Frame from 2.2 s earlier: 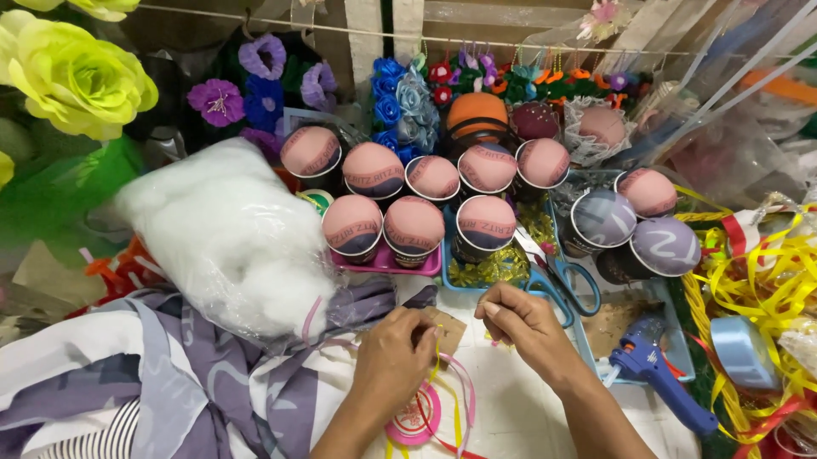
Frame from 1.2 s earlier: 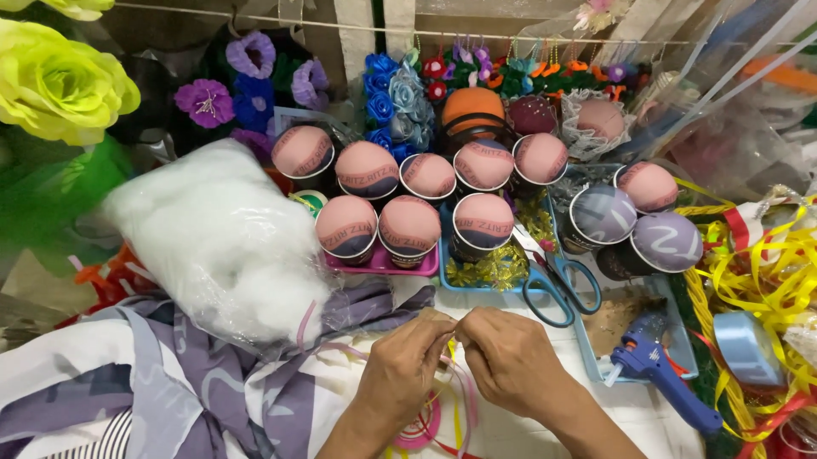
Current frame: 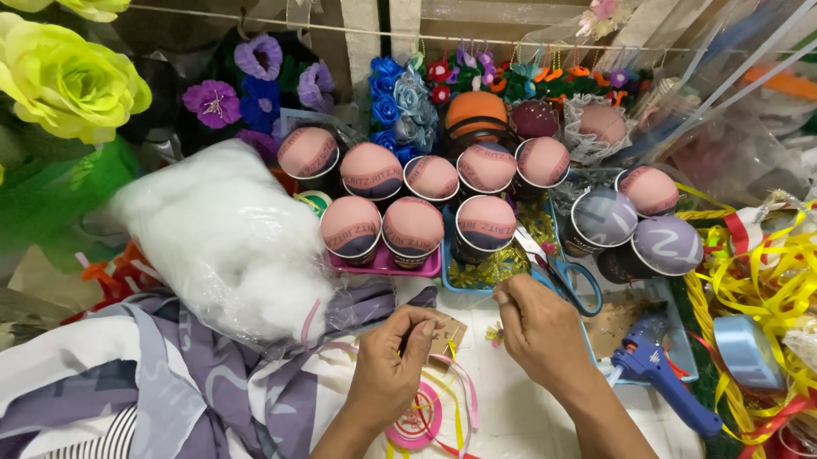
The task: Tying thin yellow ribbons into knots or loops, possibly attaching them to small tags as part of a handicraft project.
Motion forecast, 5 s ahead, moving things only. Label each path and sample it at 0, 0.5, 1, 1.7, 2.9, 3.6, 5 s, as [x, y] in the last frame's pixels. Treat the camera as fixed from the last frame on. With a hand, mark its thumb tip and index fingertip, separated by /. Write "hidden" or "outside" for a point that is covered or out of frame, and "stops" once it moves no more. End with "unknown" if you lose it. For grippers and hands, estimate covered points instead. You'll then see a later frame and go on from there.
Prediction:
sewing needle with thread: hidden hidden hidden [430, 327] [483, 312] [442, 327] [447, 328]
left hand: [430, 324]/[442, 327] [414, 312]/[426, 318] [417, 316]/[430, 321] [417, 317]/[433, 324] [441, 330]/[451, 332] [431, 322]/[446, 328] [437, 321]/[449, 327]
right hand: [503, 296]/[506, 305] outside outside [444, 337]/[428, 324] [485, 305]/[480, 307] [453, 325]/[461, 339] [458, 329]/[467, 343]

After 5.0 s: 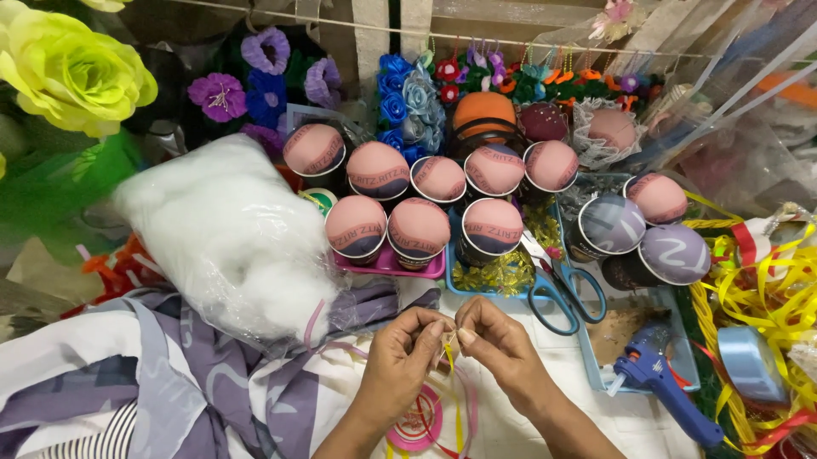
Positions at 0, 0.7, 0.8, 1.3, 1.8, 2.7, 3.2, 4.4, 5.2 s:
sewing needle with thread: [451, 331] [461, 327] [461, 327] [457, 325] [460, 327] [451, 328] [428, 321] hidden hidden
left hand: [441, 324]/[453, 330] [441, 323]/[454, 330] [442, 324]/[455, 329] [442, 323]/[454, 330] [439, 324]/[453, 329] [436, 323]/[450, 326] [420, 313]/[432, 322] [430, 327]/[441, 334] [389, 303]/[403, 309]
right hand: [462, 332]/[470, 347] [480, 316]/[472, 342] [475, 314]/[475, 341] [470, 319]/[472, 336] [471, 321]/[478, 330] [466, 325]/[455, 327] [484, 319]/[474, 326] [454, 339]/[439, 292] [484, 316]/[482, 335]

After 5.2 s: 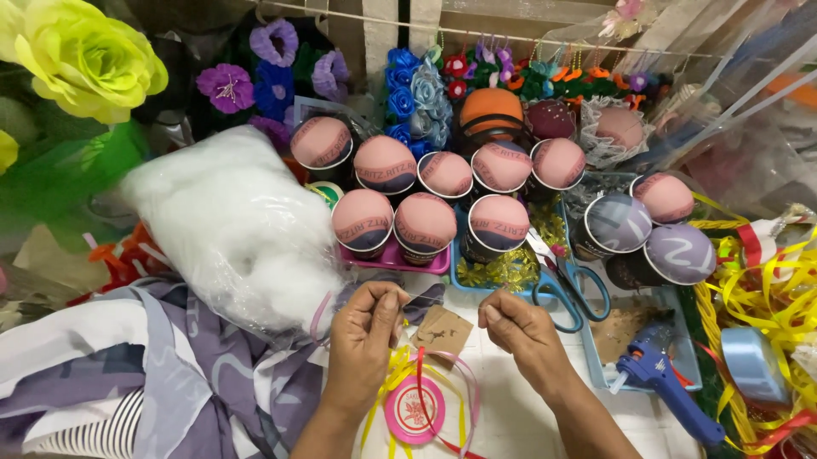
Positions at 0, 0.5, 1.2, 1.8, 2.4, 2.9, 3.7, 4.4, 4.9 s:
thin yellow ribbon: [398, 366] [398, 366] [398, 366] [398, 366] [398, 366] [398, 366] [398, 366] [430, 333] [450, 313]
left hand: [395, 296]/[408, 303] [411, 307]/[424, 315] [404, 318]/[415, 328] [424, 333]/[436, 340] [410, 327]/[425, 336] [426, 331]/[438, 340] [406, 312]/[419, 315] [464, 342]/[474, 350] [483, 363]/[487, 374]
right hand: [487, 311]/[485, 330] [491, 301]/[477, 292] [456, 343]/[450, 360] [479, 312]/[464, 308] [464, 326]/[454, 328] [452, 352]/[436, 304] [481, 318]/[466, 313] [463, 314]/[432, 339] [477, 310]/[466, 320]

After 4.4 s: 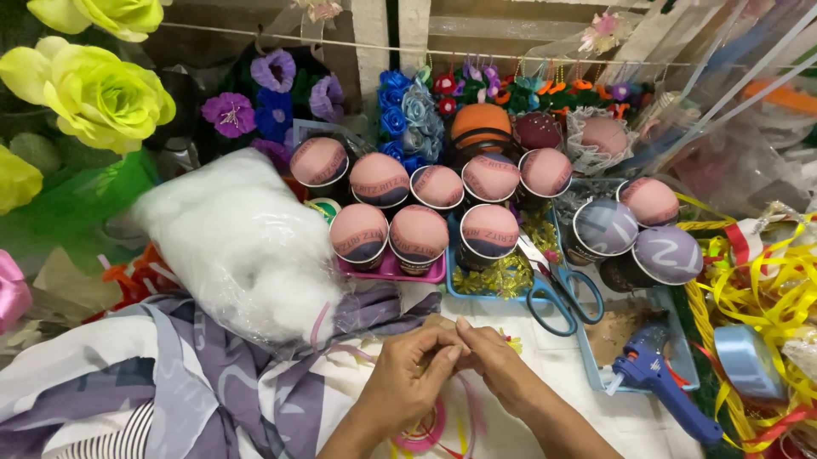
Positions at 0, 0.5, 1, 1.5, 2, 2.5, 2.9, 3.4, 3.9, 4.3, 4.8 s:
thin yellow ribbon: [437, 346] [443, 320] [470, 327] [471, 334] [451, 353] [438, 370] [436, 375] [433, 367] [426, 361] [433, 369] [437, 372]
sewing needle with thread: hidden hidden [492, 330] hidden hidden hidden hidden [438, 339] [437, 329] [443, 323] [449, 322]
left hand: [455, 348]/[465, 355] [475, 367]/[480, 378] [476, 367]/[481, 377] [480, 373]/[484, 386] [451, 337]/[460, 310] [448, 337]/[456, 333] [449, 337]/[449, 337] [427, 321]/[430, 321] [419, 315]/[422, 315] [431, 324]/[433, 324] [438, 327]/[442, 330]
right hand: [457, 321]/[428, 348] [470, 316]/[460, 327] [494, 302]/[493, 312] [494, 302]/[488, 315] [465, 339]/[462, 358] [458, 344]/[453, 360] [456, 346]/[452, 364] [449, 345]/[449, 363] [451, 335]/[451, 355] [453, 329]/[451, 347] [451, 329]/[450, 345]

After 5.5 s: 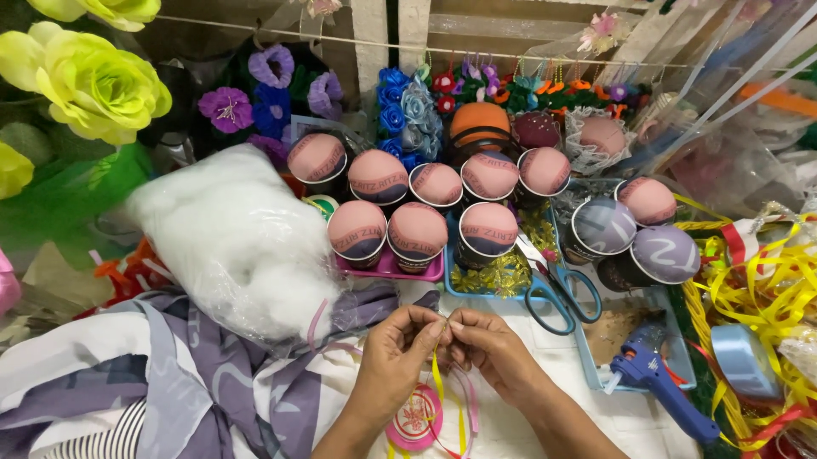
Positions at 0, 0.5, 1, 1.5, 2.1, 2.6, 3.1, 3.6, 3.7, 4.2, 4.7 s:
sewing needle with thread: [448, 319] [447, 319] [446, 319] [445, 319] hidden hidden hidden hidden hidden [466, 313] [458, 317]
left hand: [440, 324]/[443, 328] [453, 332]/[455, 335] [446, 328]/[448, 331] [437, 322]/[441, 326] [430, 320]/[430, 316] [436, 324]/[437, 305] [439, 326]/[442, 322] [442, 327]/[445, 323] [442, 327]/[442, 313] [435, 329]/[435, 306] [439, 329]/[442, 309]
right hand: [449, 326]/[450, 343] [447, 332]/[448, 343] [447, 327]/[448, 342] [447, 325]/[450, 343] [453, 330]/[433, 324] [464, 319]/[450, 282] [452, 329]/[438, 312] [449, 333]/[451, 343] [452, 328]/[453, 340] [472, 312]/[480, 324] [467, 316]/[474, 326]

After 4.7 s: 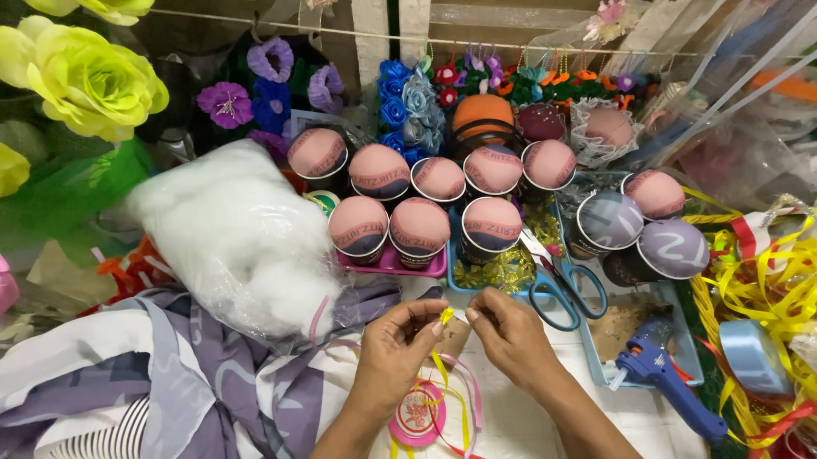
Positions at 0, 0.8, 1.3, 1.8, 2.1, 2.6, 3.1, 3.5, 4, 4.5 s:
left hand: [442, 325]/[445, 305] [458, 334]/[456, 322] [461, 335]/[461, 328] [451, 328]/[454, 327] [451, 325]/[454, 328] [448, 325]/[450, 323] [448, 326]/[450, 328] [452, 328]/[454, 331] stops
right hand: [470, 312]/[477, 321] [466, 327]/[463, 333] [465, 326]/[464, 334] [476, 313]/[473, 321] [471, 309]/[469, 318] [470, 320]/[454, 311] [458, 324]/[444, 316] [461, 324]/[455, 324] stops

